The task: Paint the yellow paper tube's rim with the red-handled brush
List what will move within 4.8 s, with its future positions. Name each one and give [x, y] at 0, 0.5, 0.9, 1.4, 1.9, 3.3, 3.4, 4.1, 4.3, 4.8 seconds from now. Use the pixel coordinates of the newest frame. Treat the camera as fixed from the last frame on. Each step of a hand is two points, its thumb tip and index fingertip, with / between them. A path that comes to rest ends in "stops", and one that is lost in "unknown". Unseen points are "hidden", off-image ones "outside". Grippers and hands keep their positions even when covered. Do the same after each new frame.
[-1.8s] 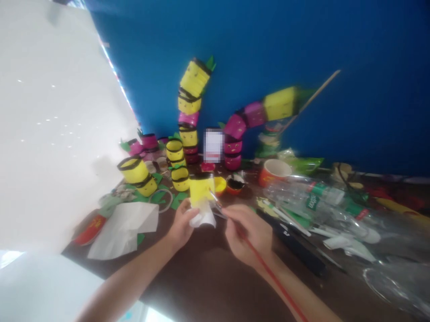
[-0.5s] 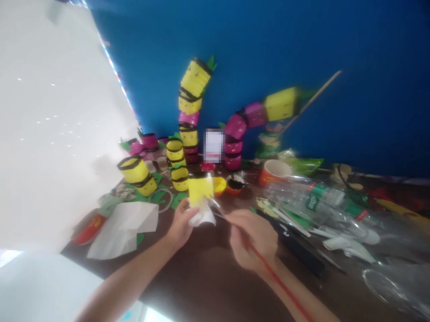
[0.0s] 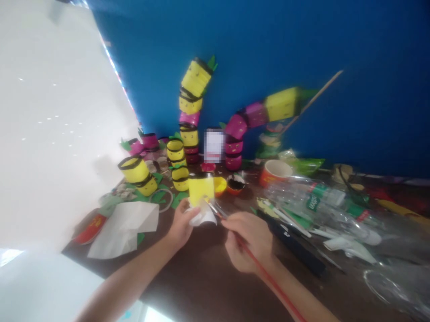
red-handled paintbrush: [255, 261] [256, 260] [246, 255] [248, 259] [248, 259] [241, 259] [240, 259] [250, 257] [253, 257] [255, 259]
right hand: [231, 227]/[224, 224] [232, 227]/[223, 224] [225, 221]/[216, 214] [225, 227]/[216, 225] [226, 228]/[218, 224] [223, 226]/[214, 217] [222, 227]/[213, 219] [228, 224]/[220, 219] [232, 224]/[223, 217] [231, 227]/[223, 222]

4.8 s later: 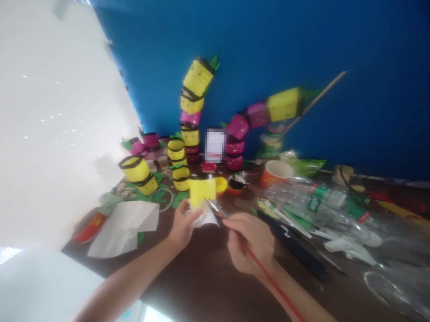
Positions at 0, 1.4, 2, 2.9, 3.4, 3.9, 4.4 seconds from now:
red-handled paintbrush: [256, 260] [246, 257] [250, 255] [250, 256] [252, 256] [255, 256] [260, 263]
right hand: [233, 228]/[225, 223] [226, 225]/[218, 216] [230, 223]/[222, 215] [229, 223]/[222, 215] [231, 223]/[224, 216] [234, 222]/[227, 215] [237, 227]/[228, 222]

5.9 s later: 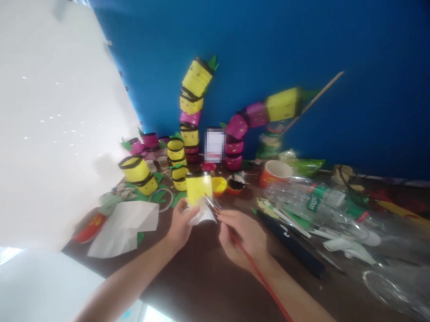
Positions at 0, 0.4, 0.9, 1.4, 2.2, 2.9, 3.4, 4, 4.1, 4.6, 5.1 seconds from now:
right hand: [226, 224]/[219, 219] [226, 225]/[219, 223] [222, 227]/[215, 225] [227, 226]/[221, 224] [227, 225]/[221, 223] [224, 223]/[217, 218] [224, 218]/[219, 212] [227, 219]/[221, 213] [227, 219]/[221, 213] [229, 230]/[222, 228] [226, 230]/[220, 229]

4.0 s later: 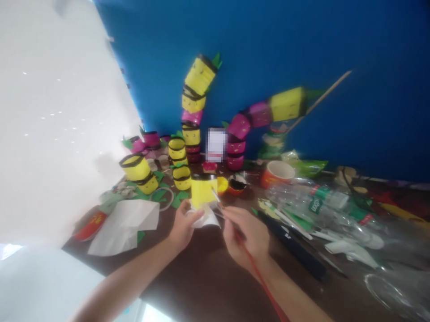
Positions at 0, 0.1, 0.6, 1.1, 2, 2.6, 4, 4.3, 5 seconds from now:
right hand: [229, 220]/[222, 213] [229, 219]/[222, 213] [230, 230]/[223, 228] [227, 230]/[221, 230] [226, 223]/[219, 218] [228, 218]/[221, 213] [232, 228]/[225, 224] [233, 229]/[226, 226] [234, 223]/[227, 219]

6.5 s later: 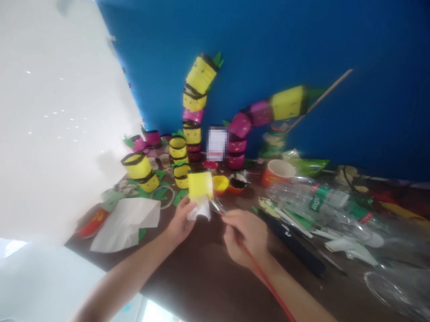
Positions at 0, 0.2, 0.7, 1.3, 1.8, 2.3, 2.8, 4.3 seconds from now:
red-handled paintbrush: [252, 258] [251, 254] [254, 257] [248, 256] [245, 253] [248, 256] [246, 253] [246, 258]
right hand: [231, 224]/[224, 222] [231, 224]/[224, 220] [230, 223]/[223, 222] [227, 223]/[220, 220] [226, 218]/[220, 208] [225, 224]/[217, 220] [226, 221]/[218, 216] [222, 226]/[214, 222]

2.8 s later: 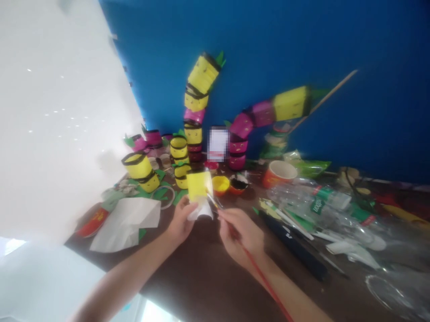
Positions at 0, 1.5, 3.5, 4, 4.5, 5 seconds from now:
yellow tube with white tissue: [200, 191] [200, 191] [202, 191] [203, 195] [205, 197] [207, 198]
red-handled paintbrush: [248, 255] [247, 261] [306, 216] [279, 245] [273, 250] [273, 247]
right hand: [227, 223]/[219, 217] [223, 228]/[215, 223] [253, 192]/[251, 191] [240, 209]/[241, 208] [235, 212]/[236, 213] [241, 212]/[242, 211]

